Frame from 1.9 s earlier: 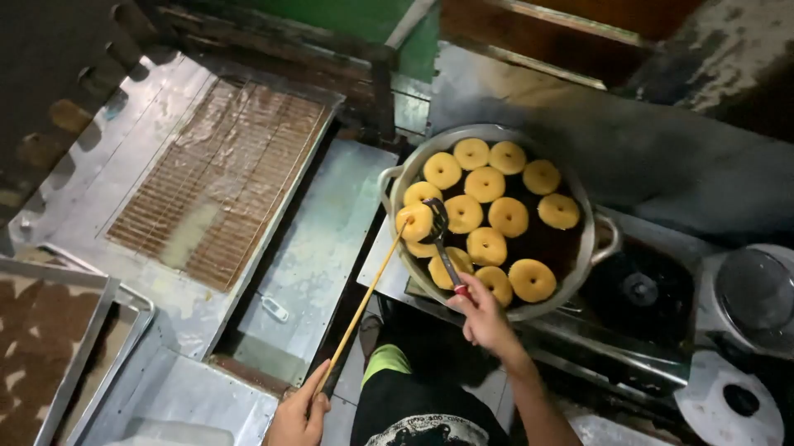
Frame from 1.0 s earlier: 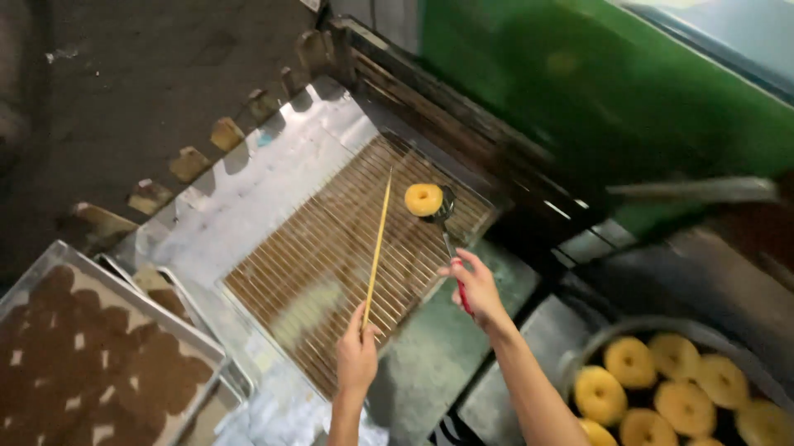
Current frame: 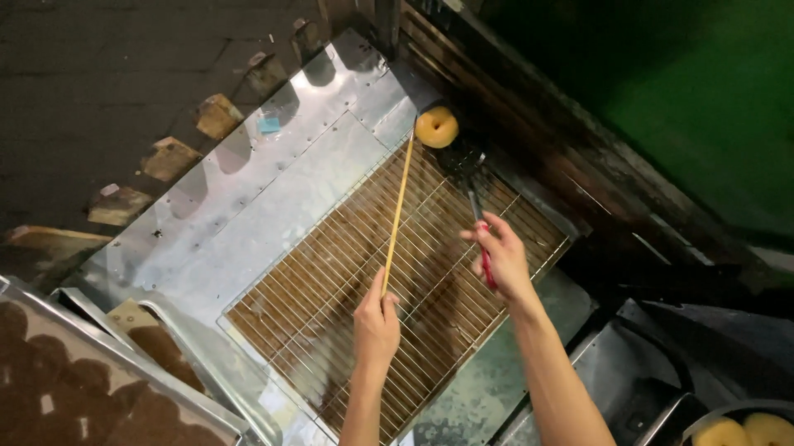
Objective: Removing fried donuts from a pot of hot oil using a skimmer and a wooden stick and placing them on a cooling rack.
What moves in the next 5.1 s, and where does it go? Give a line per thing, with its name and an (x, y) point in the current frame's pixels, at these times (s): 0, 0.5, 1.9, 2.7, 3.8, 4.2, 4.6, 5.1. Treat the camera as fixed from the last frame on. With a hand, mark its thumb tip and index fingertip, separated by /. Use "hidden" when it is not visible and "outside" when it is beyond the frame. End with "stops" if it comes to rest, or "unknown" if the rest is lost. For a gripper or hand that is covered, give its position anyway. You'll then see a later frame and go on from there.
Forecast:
black skimmer with red handle: (475, 204) (472, 207) outside outside outside (541, 282) (526, 263) (518, 236)
long wooden stick: (398, 213) (395, 216) outside outside (525, 435) (436, 315) (402, 298) (410, 294)
golden fried donut: outside outside outside outside (628, 373) (496, 206) (473, 173) (460, 150)
left hand: (390, 295)/(380, 268) (386, 305)/(382, 276) outside outside outside (418, 414)/(411, 384) (390, 385)/(383, 360) (394, 388)/(385, 361)
right hand: (478, 229)/(478, 214) (480, 234)/(482, 217) outside outside outside (558, 300)/(546, 282) (538, 292)/(530, 277) (530, 259)/(524, 244)

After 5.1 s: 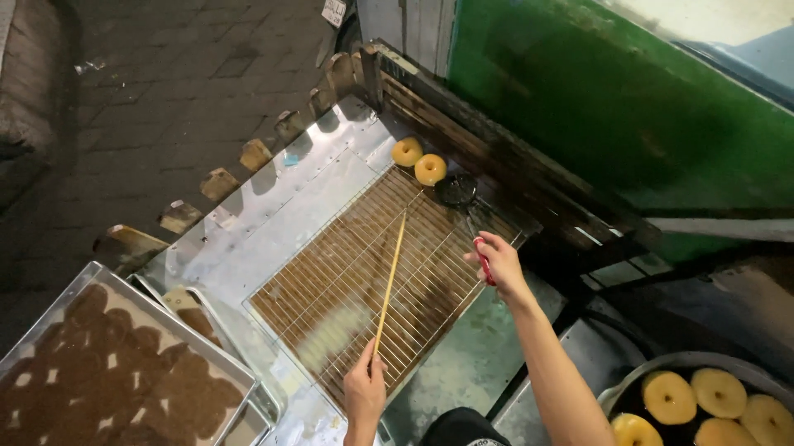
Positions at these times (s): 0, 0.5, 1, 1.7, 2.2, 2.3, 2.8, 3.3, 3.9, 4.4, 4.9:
black skimmer with red handle: (470, 227) (714, 382) outside outside outside outside outside (507, 274) (490, 252) (595, 315) outside
long wooden stick: (391, 281) (575, 353) outside outside outside outside outside (430, 314) (402, 298) (495, 318) outside
golden fried donut: outside outside outside outside (667, 409) (657, 413) (642, 363) (482, 220) (454, 196) stops
left hand: (377, 358)/(371, 338) (508, 414)/(518, 390) outside outside outside outside outside (393, 398)/(394, 374) (379, 375)/(375, 355) (445, 399)/(448, 374) outside
right hand: (479, 241)/(478, 235) (707, 445)/(719, 418) outside outside outside outside outside (513, 294)/(512, 282) (496, 273)/(495, 266) (598, 367)/(598, 346) outside

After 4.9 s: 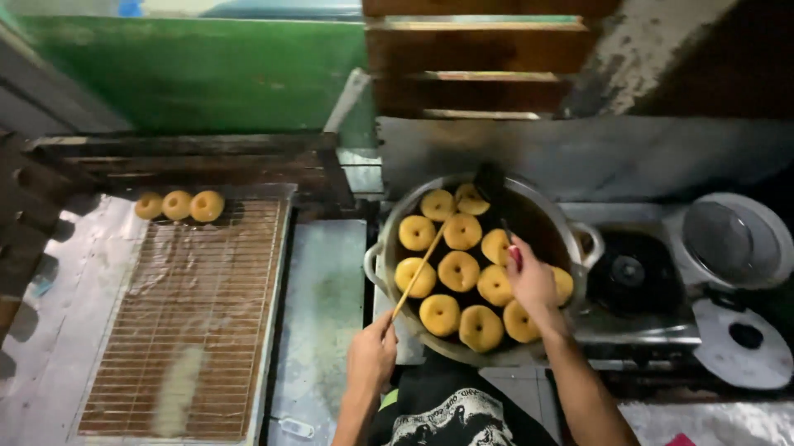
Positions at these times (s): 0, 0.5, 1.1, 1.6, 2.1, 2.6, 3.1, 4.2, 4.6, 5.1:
black skimmer with red handle: (502, 223) (501, 243) (472, 264) (444, 275) (305, 228) (285, 234) (289, 222) (468, 246) (454, 257) (436, 246)
long wooden stick: (417, 273) (442, 282) (396, 305) (349, 310) (243, 292) (222, 295) (238, 275) (401, 291) (395, 307) (374, 290)
golden fried donut: (471, 198) (475, 205) (428, 221) (399, 238) (283, 203) (247, 206) (233, 205) stops
golden fried donut: (438, 204) (438, 204) (438, 204) (438, 204) (438, 204) (438, 204) (438, 204) (429, 214) (413, 225) (396, 204)
left hand: (391, 329)/(399, 314) (413, 352)/(419, 332) (382, 388)/(380, 365) (344, 396)/(340, 375) (252, 372)/(247, 354) (229, 366)/(226, 354) (241, 349)/(240, 339) (379, 362)/(378, 344) (379, 385)/(378, 365) (355, 377)/(356, 354)
right hand: (510, 259)/(514, 239) (512, 263)/(508, 256) (483, 282)/(479, 270) (465, 293)/(457, 280) (315, 240)/(317, 236) (294, 248)/(297, 243) (298, 235)/(305, 230) (478, 262)/(476, 251) (466, 278)/(462, 265) (449, 261)/(443, 254)

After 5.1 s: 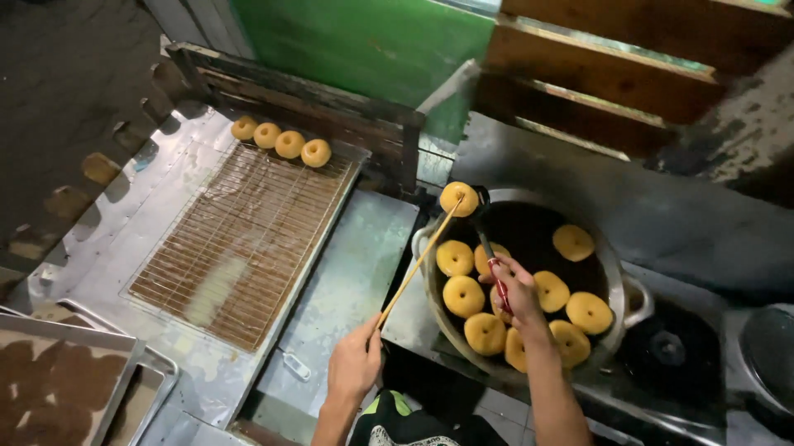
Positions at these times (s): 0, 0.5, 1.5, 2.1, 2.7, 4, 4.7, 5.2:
black skimmer with red handle: (488, 248) (376, 192) (373, 186) (497, 291) (495, 300) (486, 326) (388, 260) (292, 206)
long wooden stick: (418, 264) (302, 223) (313, 225) (412, 266) (422, 305) (414, 312) (301, 267) (219, 216)
golden fried donut: (459, 199) (368, 165) (340, 162) stops
golden fried donut: (455, 258) (455, 258) (455, 258) (455, 258) (441, 264) (452, 284) (354, 227) (265, 165)
left hand: (375, 333)/(381, 315) (280, 298)/(282, 282) (295, 296)/(296, 281) (373, 341)/(378, 322) (388, 379)/(389, 359) (381, 388)/(380, 366) (295, 345)/(294, 329) (227, 269)/(222, 262)
right hand: (495, 266)/(491, 257) (380, 202)/(382, 199) (381, 205)/(381, 199) (506, 328)/(508, 310) (504, 331)/(502, 317) (500, 367)/(499, 341) (411, 284)/(406, 274) (301, 216)/(304, 213)

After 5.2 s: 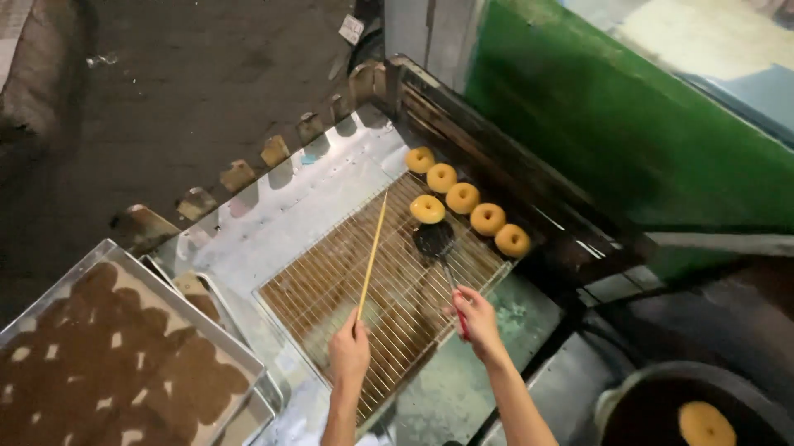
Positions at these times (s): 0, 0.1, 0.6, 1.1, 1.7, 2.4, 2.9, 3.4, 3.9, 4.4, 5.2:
black skimmer with red handle: (448, 276) (452, 274) (433, 239) (420, 237) (449, 268) outside outside outside outside (494, 362) (455, 274)
long wooden stick: (372, 258) (371, 248) (369, 236) (371, 239) (370, 250) outside outside outside outside (401, 337) (382, 303)
golden fried donut: (427, 209) (422, 210) (407, 185) (403, 179) stops
golden fried donut: outside outside outside outside outside outside outside outside outside (467, 304) (427, 210)
left hand: (362, 322)/(357, 307) (361, 307)/(358, 293) (358, 297)/(353, 283) (360, 298)/(354, 284) (351, 321)/(348, 304) outside outside outside outside (376, 416)/(377, 392) (363, 373)/(361, 355)
right hand: (457, 295)/(455, 286) (461, 298)/(460, 289) (438, 255)/(437, 247) (427, 256)/(427, 249) (462, 301)/(458, 289) outside outside outside outside (513, 395)/(504, 379) (465, 293)/(461, 285)

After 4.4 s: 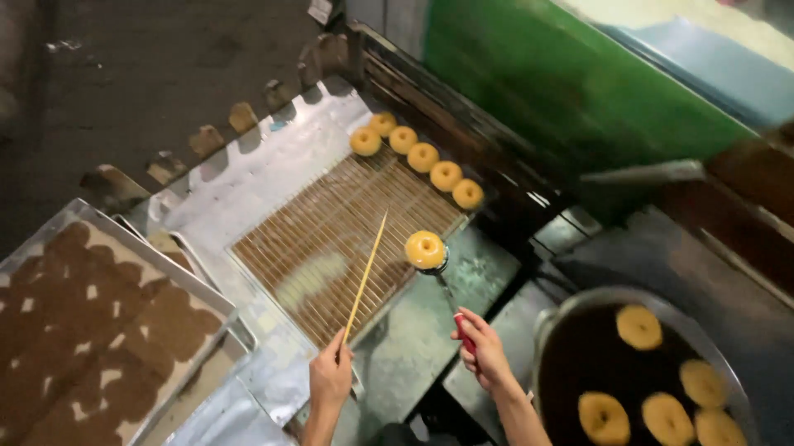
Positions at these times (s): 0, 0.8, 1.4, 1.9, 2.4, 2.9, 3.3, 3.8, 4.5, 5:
black skimmer with red handle: (448, 295) (413, 222) (409, 211) (477, 269) outside outside outside (651, 445) outside (589, 427)
long wooden stick: (365, 279) (349, 253) (349, 247) (406, 260) (544, 369) (525, 423) (515, 423) (521, 420) (502, 430) (488, 405)
golden fried donut: (426, 249) (390, 169) (389, 159) stops
golden fried donut: (603, 419) (603, 419) (603, 419) (603, 419) (603, 419) (599, 425) (589, 394) (609, 380) (577, 379) (573, 359)
left hand: (343, 347)/(344, 329) (332, 315)/(330, 301) (331, 310)/(329, 295) (365, 320)/(371, 302) (464, 415)/(477, 398) outside outside outside/(466, 442) outside outside
right hand: (463, 320)/(458, 310) (422, 237)/(420, 233) (415, 223)/(413, 220) (483, 305)/(481, 293) outside outside outside outside outside outside

